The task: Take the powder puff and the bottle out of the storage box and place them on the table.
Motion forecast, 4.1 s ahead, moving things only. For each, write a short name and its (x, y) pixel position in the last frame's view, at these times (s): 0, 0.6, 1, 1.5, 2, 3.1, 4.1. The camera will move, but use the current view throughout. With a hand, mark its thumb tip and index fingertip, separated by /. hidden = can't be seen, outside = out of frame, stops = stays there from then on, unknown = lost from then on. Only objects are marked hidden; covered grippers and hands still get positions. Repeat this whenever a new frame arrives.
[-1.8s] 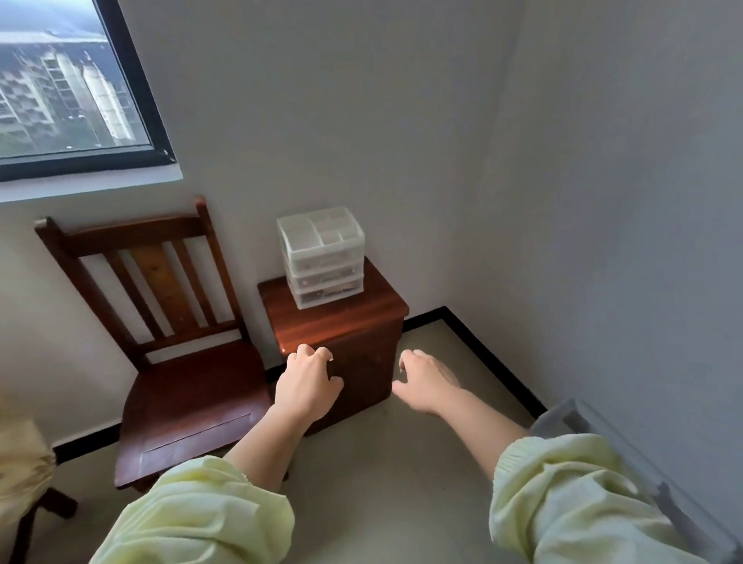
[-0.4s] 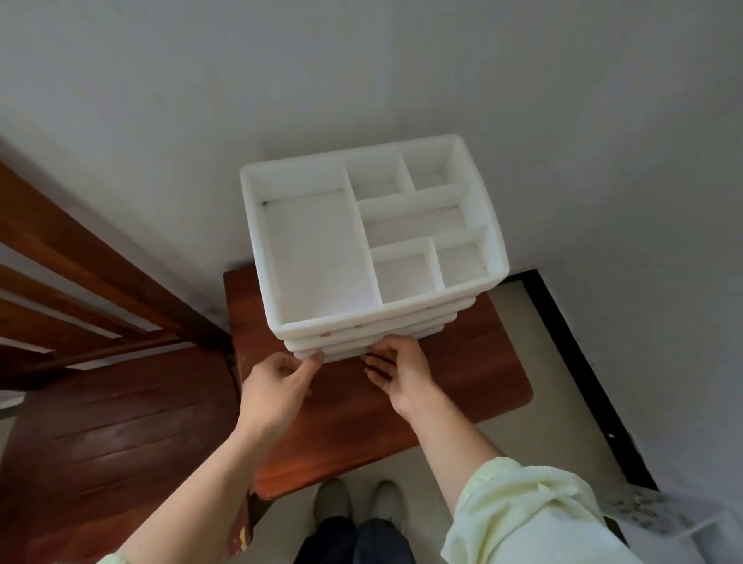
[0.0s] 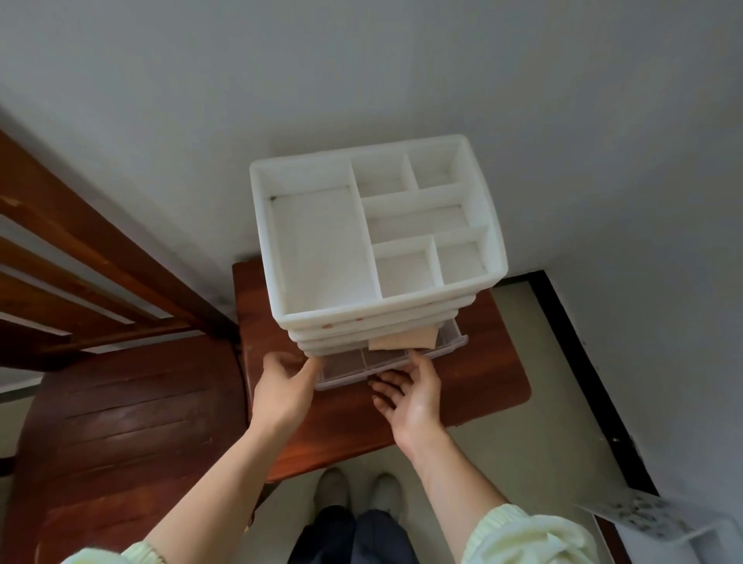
clear plastic drawer: (383, 355) (390, 383) (388, 381) (388, 381) (388, 381) (388, 381) hidden
peach cosmetic tube: (404, 338) (404, 338) (404, 338) (413, 388) (415, 381) (439, 383) hidden
foundation bottle with black cap: hidden (411, 353) (411, 353) (419, 356) (463, 364) (533, 417) hidden
left hand: (319, 351)/(299, 360) (320, 410)/(299, 397) (389, 390)/(387, 372) (385, 387)/(386, 375) (408, 386)/(400, 350) (443, 413)/(427, 391) unknown
right hand: (403, 356)/(390, 364) (407, 401)/(409, 448) (438, 368)/(430, 335) (425, 372)/(437, 349) (464, 371)/(479, 392) (494, 457)/(483, 416) unknown

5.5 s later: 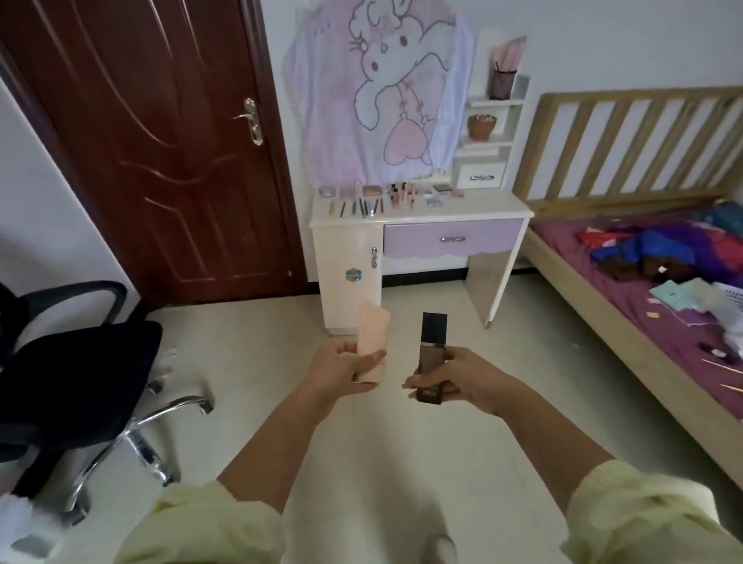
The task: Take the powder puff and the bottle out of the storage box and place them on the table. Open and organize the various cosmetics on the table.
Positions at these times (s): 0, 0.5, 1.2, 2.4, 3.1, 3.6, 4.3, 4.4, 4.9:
peach cosmetic tube: (371, 342) (454, 222) (468, 171) (483, 173) (485, 173) (485, 173) hidden hidden hidden
foundation bottle with black cap: (431, 358) (496, 229) (498, 175) (497, 175) (498, 175) (498, 175) hidden hidden hidden
left hand: (382, 353)/(373, 348) (458, 234)/(454, 239) (472, 181)/(471, 185) (481, 186)/(481, 182) (480, 186)/(477, 178) (462, 190)/(459, 184) (386, 230)/(379, 229) (374, 242)/(366, 241) (271, 379)/(252, 386)
right hand: (412, 385)/(412, 366) (482, 241)/(482, 242) (489, 185)/(490, 188) (494, 187)/(491, 185) (498, 190)/(502, 186) (476, 192)/(479, 192) (394, 218)/(392, 217) (378, 230)/(373, 230) (265, 335)/(251, 338)

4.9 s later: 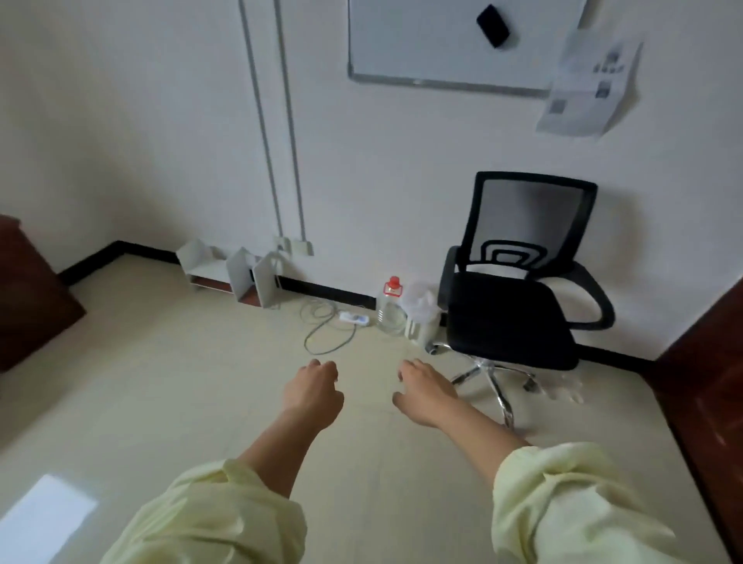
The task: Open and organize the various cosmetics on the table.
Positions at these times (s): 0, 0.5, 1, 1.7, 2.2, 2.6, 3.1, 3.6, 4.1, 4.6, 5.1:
left hand: (332, 385)/(336, 371) (134, 308)/(131, 302) outside outside outside outside outside outside outside outside outside
right hand: (398, 389)/(402, 377) (205, 285)/(207, 278) (62, 238)/(65, 228) outside outside outside outside outside outside outside outside

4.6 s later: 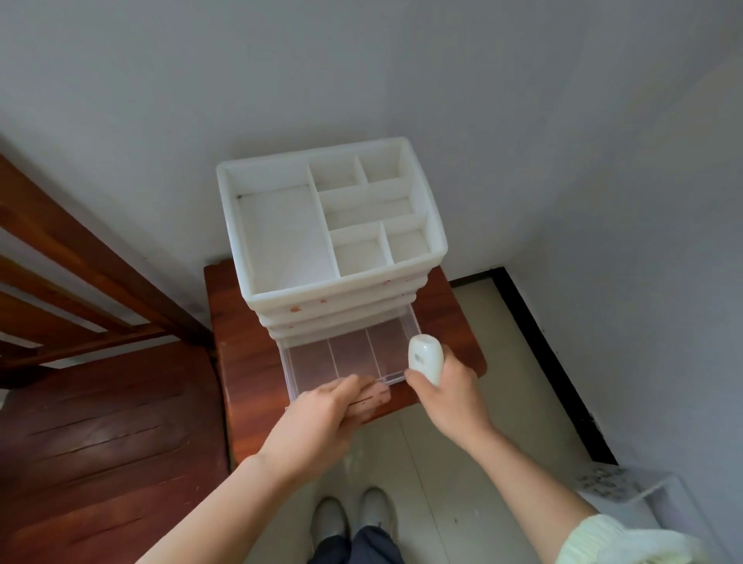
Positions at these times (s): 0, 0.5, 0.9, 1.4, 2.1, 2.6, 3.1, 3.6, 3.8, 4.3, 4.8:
clear plastic drawer: (352, 358) (347, 344) (342, 331) (342, 331) hidden hidden hidden hidden hidden hidden hidden
pink powder puff case: (366, 399) (349, 395) (342, 365) (446, 414) outside hidden hidden hidden hidden hidden hidden
small white bottle: (425, 359) (396, 351) (393, 340) (502, 451) hidden hidden hidden hidden hidden hidden hidden
left hand: (371, 407)/(375, 382) (349, 401)/(348, 389) (339, 375)/(338, 361) (455, 422)/(448, 402) outside unknown
right hand: (408, 370)/(420, 359) (382, 363)/(389, 346) (385, 354)/(392, 339) (499, 473)/(512, 455) unknown

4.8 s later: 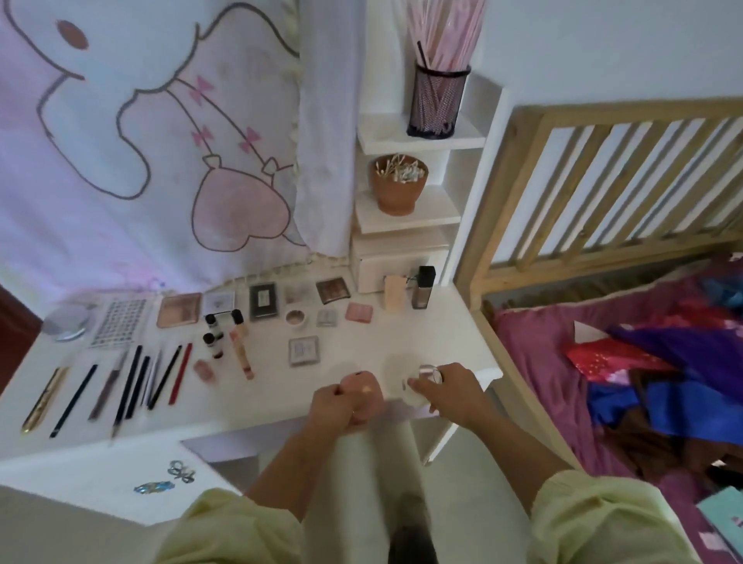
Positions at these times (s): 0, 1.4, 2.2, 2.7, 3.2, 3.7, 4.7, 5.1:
pink powder puff case: (361, 395) hidden (400, 326) stops
small white bottle: (418, 385) (422, 296) (403, 286) (398, 279) (387, 279) (378, 275) (370, 288) (396, 300)
shiny metallic bottle cap: (430, 374) (432, 279) (413, 269) (409, 261) (395, 263) (389, 258) (390, 248) (439, 277)
left hand: (369, 399)/(362, 398) (436, 310)/(410, 289) (413, 298)/(393, 281) (404, 301)/(393, 277) (392, 302)/(384, 279) (381, 296)/(373, 275) (380, 304)/(373, 282) (414, 315)/(405, 299)
right hand: (412, 378)/(426, 399) (419, 272)/(425, 293) (395, 256)/(403, 276) (398, 249)/(402, 272) (394, 240)/(399, 261) (388, 261)/(382, 253) (390, 257)/(388, 249) (435, 273)/(436, 281)

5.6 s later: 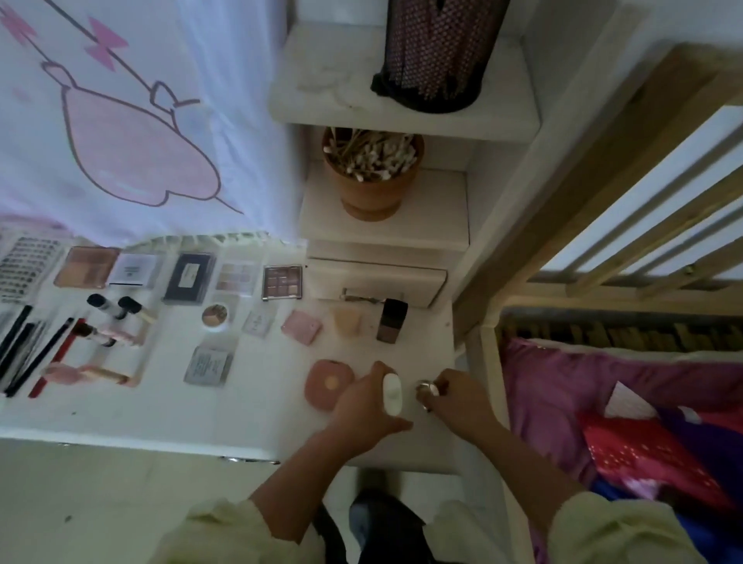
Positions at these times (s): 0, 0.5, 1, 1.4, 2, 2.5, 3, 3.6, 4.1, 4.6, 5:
foundation bottle with black cap: (391, 321) (391, 321) (391, 321) (391, 321) (404, 321) (399, 311) (394, 306) (382, 323) (378, 348) (376, 350) (388, 354)
small white bottle: (392, 394) (394, 403) (395, 412) stops
shiny metallic bottle cap: (426, 394) (425, 395) (423, 410) (418, 416) stops
left hand: (415, 423)/(393, 374) (415, 427)/(397, 373) (419, 442)/(398, 387) (357, 382)/(367, 357) (398, 350)/(393, 322) (408, 338)/(393, 323) (398, 332)/(386, 329) (406, 337)/(396, 321) (391, 315)/(405, 340) (393, 309)/(404, 333) (405, 360)/(410, 346)
right hand: (419, 390)/(435, 397) (415, 396)/(420, 385) (414, 413)/(421, 400) (417, 344)/(423, 329) (398, 326)/(412, 321) (387, 295)/(420, 306) (382, 284)/(418, 296) (386, 255)/(411, 300) (393, 266)/(415, 318) (394, 263)/(412, 314) (390, 290)/(401, 310)

